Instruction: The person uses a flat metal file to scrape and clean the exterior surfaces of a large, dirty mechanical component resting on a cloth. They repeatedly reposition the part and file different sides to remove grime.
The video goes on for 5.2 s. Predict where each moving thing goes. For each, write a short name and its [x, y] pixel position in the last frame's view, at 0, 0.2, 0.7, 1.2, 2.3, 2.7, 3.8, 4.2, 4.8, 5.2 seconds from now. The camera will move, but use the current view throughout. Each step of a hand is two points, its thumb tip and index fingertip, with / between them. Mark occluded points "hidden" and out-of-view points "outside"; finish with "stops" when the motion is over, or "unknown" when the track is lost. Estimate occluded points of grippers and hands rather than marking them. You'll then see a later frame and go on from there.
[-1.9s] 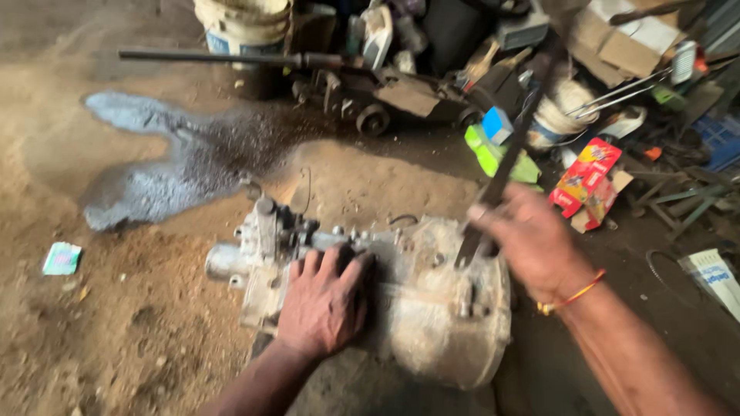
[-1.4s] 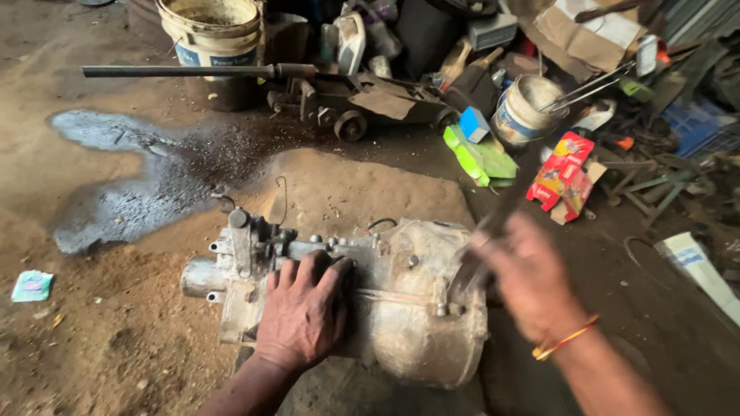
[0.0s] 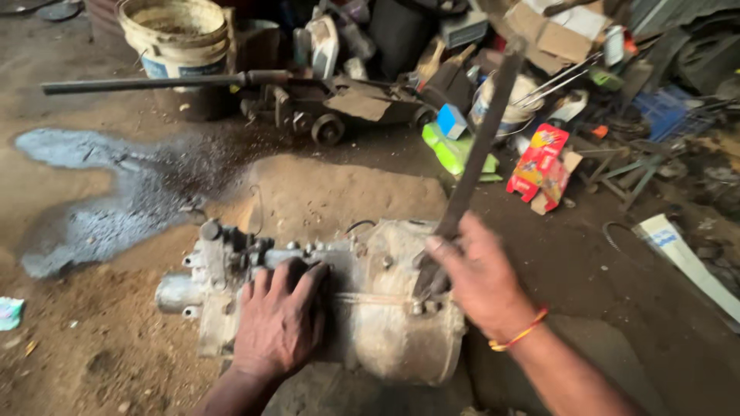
flat metal file: [474, 168] [485, 157] [525, 146] [589, 286] [451, 346] [446, 334] [442, 315] [435, 326] [439, 321] [443, 311]
right hand: [433, 241]/[433, 231] [436, 232]/[437, 219] [447, 233]/[449, 229] [517, 290]/[504, 282] [449, 372]/[443, 324] [446, 352]/[432, 304] [446, 338]/[441, 303] [444, 347]/[441, 315] [447, 344]/[444, 315] [458, 336]/[452, 312]

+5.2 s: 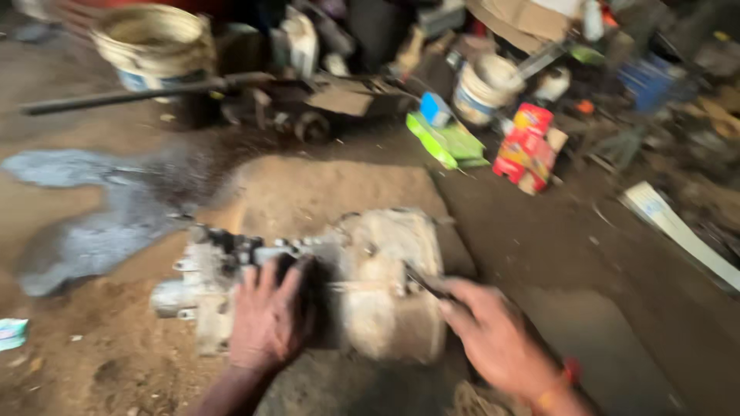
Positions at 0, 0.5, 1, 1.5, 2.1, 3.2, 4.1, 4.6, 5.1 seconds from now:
flat metal file: [430, 287] [427, 290] [433, 308] [424, 291] [429, 304] [457, 295] [436, 277] [427, 262] [419, 250]
left hand: [308, 305]/[304, 254] [307, 298]/[307, 248] [311, 298]/[310, 249] [312, 301]/[310, 250] [311, 299]/[309, 249] [310, 301]/[307, 250] [308, 297]/[305, 244] [305, 298]/[299, 244] [335, 307]/[303, 243]
right hand: [446, 309]/[439, 287] [434, 309]/[425, 286] [443, 323]/[432, 307] [430, 313]/[421, 298] [438, 319]/[427, 303] [450, 309]/[447, 280] [441, 283]/[438, 263] [435, 272]/[436, 258] [425, 258]/[426, 247]

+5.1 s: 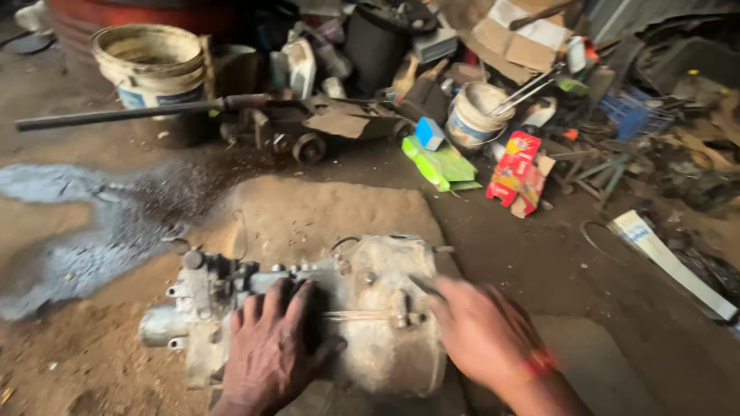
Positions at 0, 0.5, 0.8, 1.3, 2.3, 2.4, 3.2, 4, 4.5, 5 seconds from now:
flat metal file: [425, 287] [426, 295] [419, 279] [411, 281] [404, 285] [414, 294] [396, 260] [404, 289] [410, 288] [424, 297]
right hand: [433, 295]/[432, 283] [427, 302]/[423, 291] [420, 285]/[414, 270] [412, 287]/[413, 280] [410, 293]/[402, 279] [416, 303]/[408, 285] [401, 269]/[394, 259] [415, 297]/[404, 282] [418, 297]/[405, 282] [427, 305]/[424, 289]

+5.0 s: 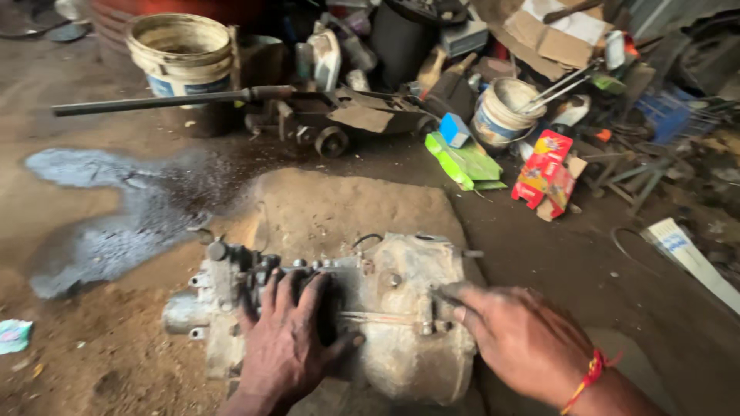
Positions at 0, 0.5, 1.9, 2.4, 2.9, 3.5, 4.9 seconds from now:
flat metal file: [449, 298] [476, 224] [487, 318] [456, 309] [447, 313] [441, 321] [430, 281]
dirty metal gearbox housing: [338, 319] [338, 320] [354, 341] [357, 342] [351, 341] stops
left hand: [358, 338]/[318, 268] [355, 339]/[321, 276] [387, 365]/[357, 281] [394, 371]/[363, 278] [391, 367]/[362, 281] [386, 372]/[354, 282] [389, 364]/[354, 278]
right hand: [452, 306]/[448, 290] [452, 243]/[475, 221] [503, 350]/[488, 310] [478, 346]/[462, 315] [471, 337]/[458, 313] [452, 353]/[438, 319] [443, 297]/[431, 266]

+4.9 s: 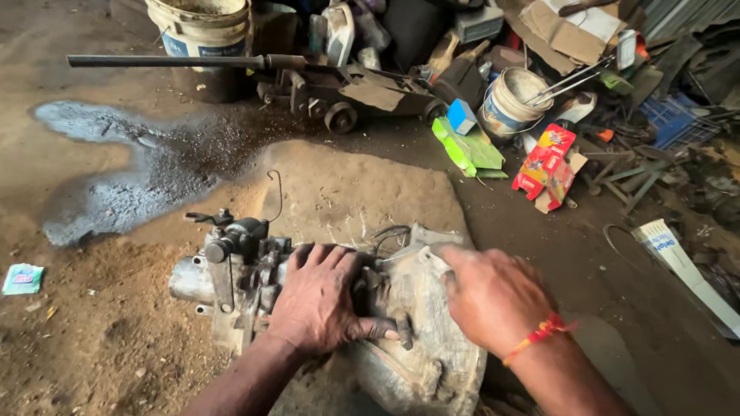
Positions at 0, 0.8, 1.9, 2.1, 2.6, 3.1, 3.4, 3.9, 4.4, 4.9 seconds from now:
flat metal file: [439, 263] [437, 268] [590, 215] [577, 200] [569, 224] [582, 222] [578, 225] [629, 318] [611, 316] [606, 291]
right hand: [452, 280]/[441, 248] [448, 300]/[434, 266] [462, 247]/[439, 232] [436, 252]/[430, 238] [438, 283]/[427, 268] [442, 285]/[431, 271] [447, 296]/[432, 278] [477, 324]/[466, 291] [455, 329]/[443, 302] [452, 317]/[444, 296]

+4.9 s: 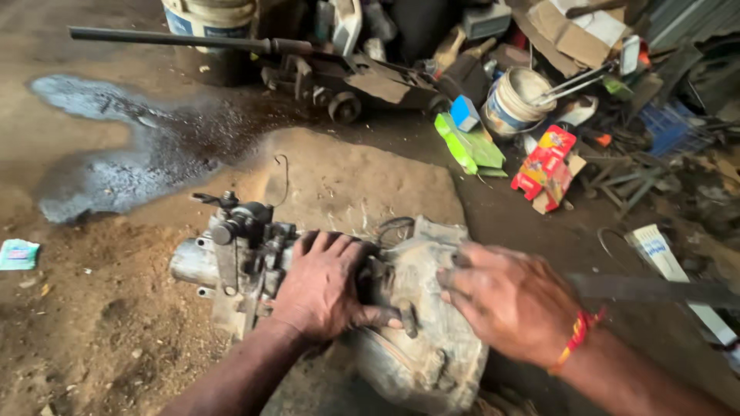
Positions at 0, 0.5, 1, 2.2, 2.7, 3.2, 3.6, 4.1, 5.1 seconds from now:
flat metal file: [613, 289] [601, 280] [601, 265] [593, 188] [581, 173] [584, 249] [587, 304] [590, 365] hidden
dirty metal gearbox housing: [353, 305] [355, 303] [354, 304] [360, 307] [361, 304] [358, 299] [369, 304] [370, 304] [364, 305]
left hand: [393, 329]/[368, 242] [397, 328]/[366, 242] [397, 330]/[370, 239] [401, 335]/[372, 248] [402, 330]/[373, 245] [403, 325]/[377, 238] [381, 302]/[381, 256] [469, 336]/[479, 304] [407, 267]/[411, 240]
right hand: [458, 309]/[450, 288] [463, 313]/[450, 286] [457, 303]/[454, 279] [456, 286]/[457, 272] [453, 270]/[452, 255] [484, 245]/[487, 242] [483, 243]/[488, 241] [477, 243]/[486, 243] [485, 237]/[492, 236]

